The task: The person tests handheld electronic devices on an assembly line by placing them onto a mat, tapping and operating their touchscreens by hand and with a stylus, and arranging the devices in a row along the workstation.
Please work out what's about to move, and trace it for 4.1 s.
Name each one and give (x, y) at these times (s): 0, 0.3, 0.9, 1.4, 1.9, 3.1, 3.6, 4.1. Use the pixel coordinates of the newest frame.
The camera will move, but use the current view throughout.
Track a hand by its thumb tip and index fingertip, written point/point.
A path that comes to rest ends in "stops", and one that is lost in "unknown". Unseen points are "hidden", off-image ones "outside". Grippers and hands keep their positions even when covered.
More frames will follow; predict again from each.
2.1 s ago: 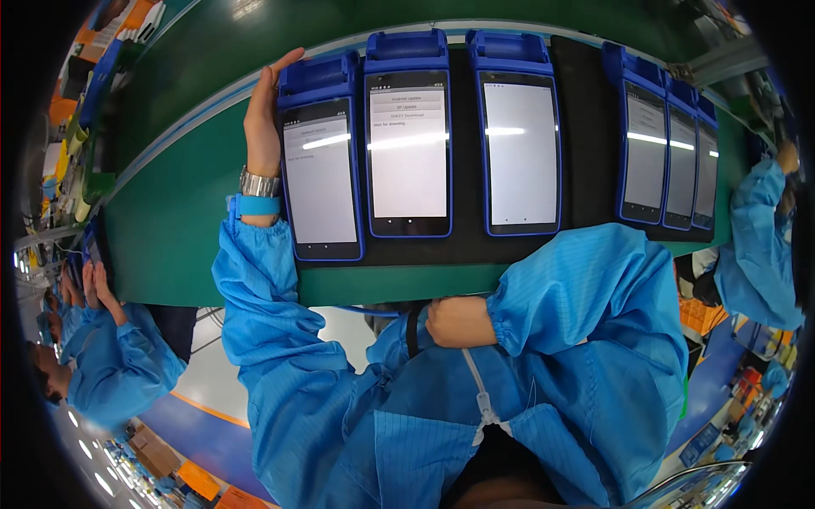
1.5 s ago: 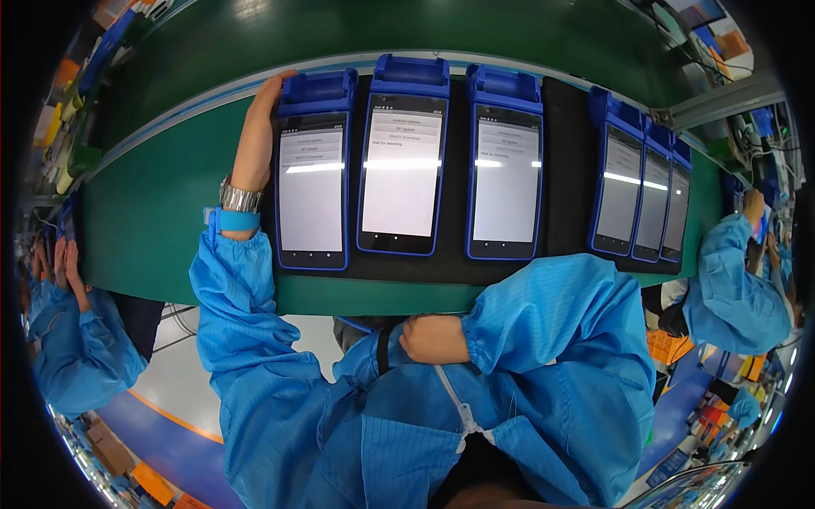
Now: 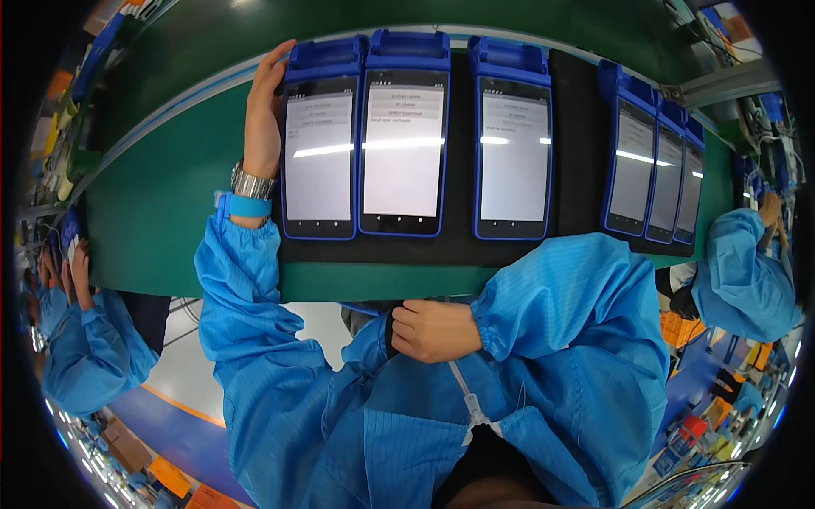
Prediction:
black stylus: hidden (419, 290) (412, 279) (420, 274) (413, 276) (400, 297) (393, 287) (391, 286)
right hand: (410, 341)/(403, 327) (399, 343)/(389, 330) (394, 333)/(385, 324) (396, 319)/(385, 313) (391, 327)/(381, 317) (398, 350)/(389, 342) (396, 337)/(389, 329) (394, 332)/(386, 326)

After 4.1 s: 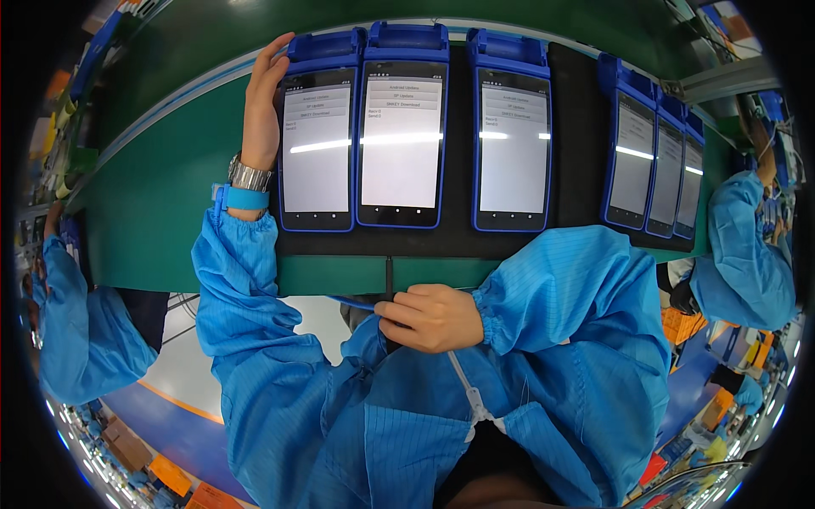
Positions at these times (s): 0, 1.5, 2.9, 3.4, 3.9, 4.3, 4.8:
black stylus: (390, 280) (398, 285) (400, 266) (394, 293) stops
right hand: (393, 327)/(385, 321) (391, 335)/(379, 327) (386, 317)/(376, 304) (394, 339)/(380, 331) stops

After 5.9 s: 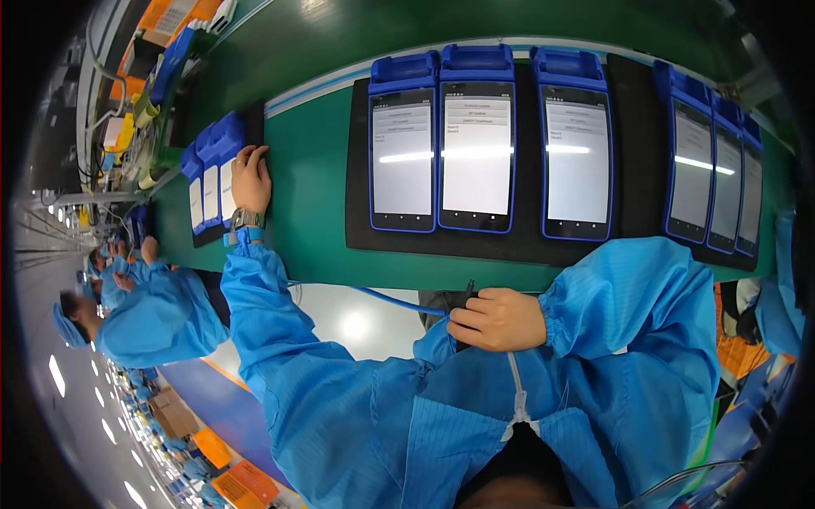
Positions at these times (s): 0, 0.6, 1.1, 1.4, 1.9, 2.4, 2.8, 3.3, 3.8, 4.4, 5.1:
blue handheld terminal: (230, 165) (234, 166) (334, 172) (303, 184) (303, 183) (286, 181) (304, 162) (299, 174) (284, 186) (290, 180) (294, 176)
blue handheld terminal: (210, 179) (207, 179) (253, 172) stops
blue handheld terminal: (195, 191) (191, 196) (227, 186) stops
black foam mat: (247, 159) (240, 170) (317, 157) (327, 175) stops
black stylus: (469, 293) (478, 293) (474, 292) (477, 300) (475, 303) (472, 301) (473, 290) (473, 299) (463, 309) stops
left hand: (258, 162)/(264, 145) (253, 177)/(254, 156) (335, 183)/(343, 157) (312, 184)/(278, 157) (308, 185)/(286, 154) (268, 185)/(265, 163) (287, 227)/(271, 174) (282, 186)/(271, 153) (263, 166)/(257, 151) (273, 178)/(267, 153) (259, 158)/(276, 152)
right hand: (464, 329)/(452, 322) (477, 336)/(466, 328) (474, 334)/(464, 325) (476, 338)/(464, 334) (473, 341)/(460, 336) (471, 338)/(457, 334) (475, 329)/(464, 320) (474, 335)/(460, 329) (463, 342)/(449, 339) stops

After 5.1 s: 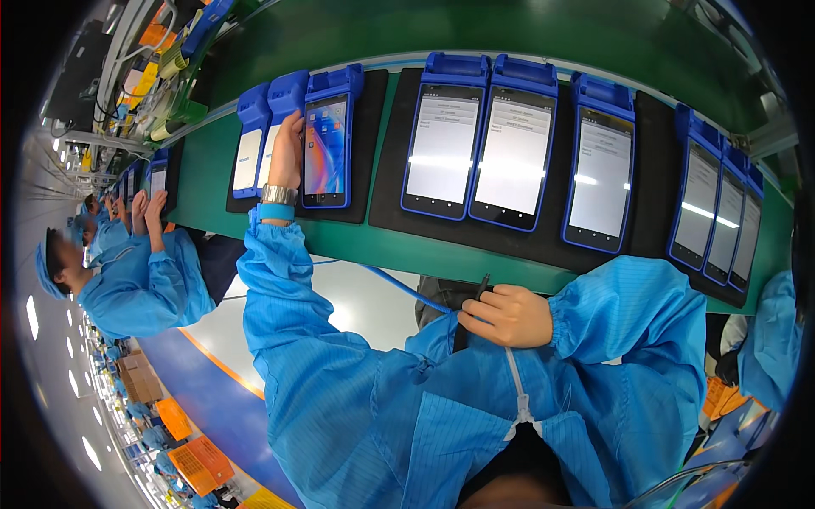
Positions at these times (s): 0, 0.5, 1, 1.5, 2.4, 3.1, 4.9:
blue handheld terminal: (250, 144) (250, 144) (250, 144) (250, 144) (247, 137) (235, 157) (230, 153)
left hand: (299, 114)/(314, 113) (315, 135)/(313, 124) (298, 153)/(270, 126) (251, 134)/(261, 124) (256, 148)/(243, 134) (214, 156)/(230, 148) (248, 173)/(225, 157)

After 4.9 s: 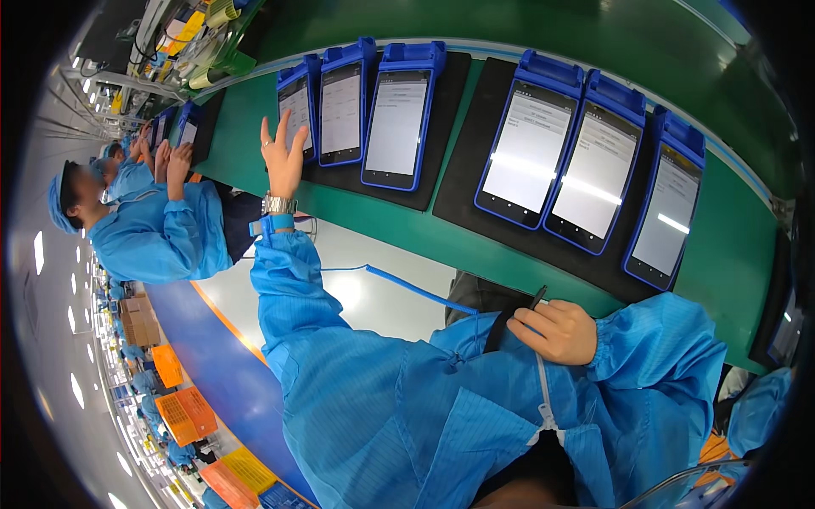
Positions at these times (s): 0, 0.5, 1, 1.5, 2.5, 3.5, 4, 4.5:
blue handheld terminal: (527, 141) (527, 141) (527, 141) (522, 128) (739, 228) (731, 234) stops
blue handheld terminal: (596, 164) (596, 164) (596, 164) (593, 152) (761, 251) (754, 256) stops
blue handheld terminal: (667, 204) (667, 204) (667, 204) (669, 190) (779, 274) (772, 277) stops
blue handheld terminal: (399, 118) (399, 118) (399, 118) (393, 107) (662, 185) (665, 197) stops
blue handheld terminal: (341, 106) (341, 106) (341, 106) (337, 97) (592, 138) (602, 153) stops
blue handheld terminal: (295, 112) (295, 112) (295, 112) (298, 100) (561, 121) (537, 136) stops
black foam mat: (629, 200) (629, 200) (629, 200) (627, 187) (765, 271) (761, 277) stops
black foam mat: (436, 131) (436, 131) (436, 131) (428, 120) (693, 219) stops
left hand: (305, 131)/(280, 109) (338, 127)/(327, 95) (311, 115)/(302, 92) (263, 85)/(278, 88) (449, 74)/(495, 67) (493, 36)/(516, 48) (512, 49)/(524, 48) (492, 43)/(523, 46)

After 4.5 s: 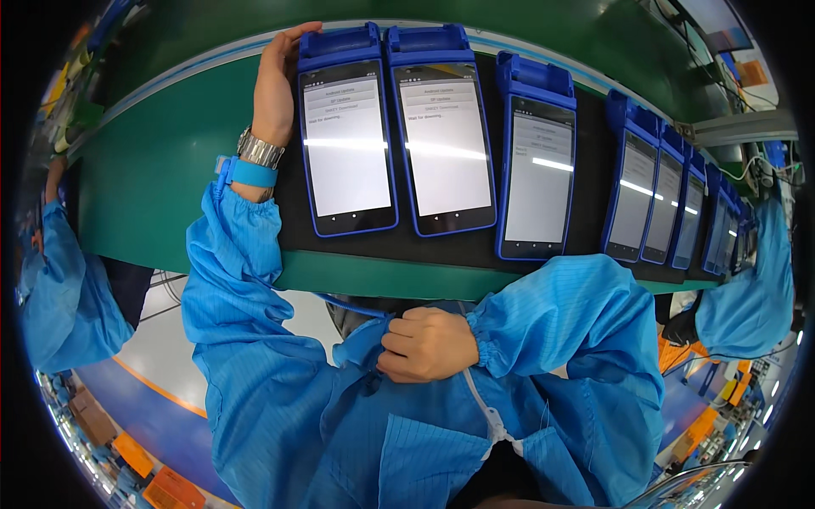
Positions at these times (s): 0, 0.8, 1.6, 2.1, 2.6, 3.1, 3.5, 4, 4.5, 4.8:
black foam mat: hidden hidden hidden hidden hidden (128, 140) (128, 140) (128, 140) (140, 134) (144, 141)
left hand: (273, 35)/(319, 23) (263, 19)/(309, 15) (262, 19)/(318, 11) (271, 18)/(316, 11) (275, 14)/(315, 8) (276, 21)/(312, 11) (275, 31)/(307, 23) (241, 82)/(225, 59) (165, 152)/(158, 99) (160, 173)/(152, 146)
right hand: (384, 368)/(394, 356) (388, 347)/(384, 333) (393, 346)/(393, 335) (385, 337)/(391, 328) (385, 337)/(396, 329) (395, 324)/(399, 316) (397, 335)/(399, 327) (393, 345)/(398, 335) (404, 346)/(408, 337) (410, 355)/(416, 345)

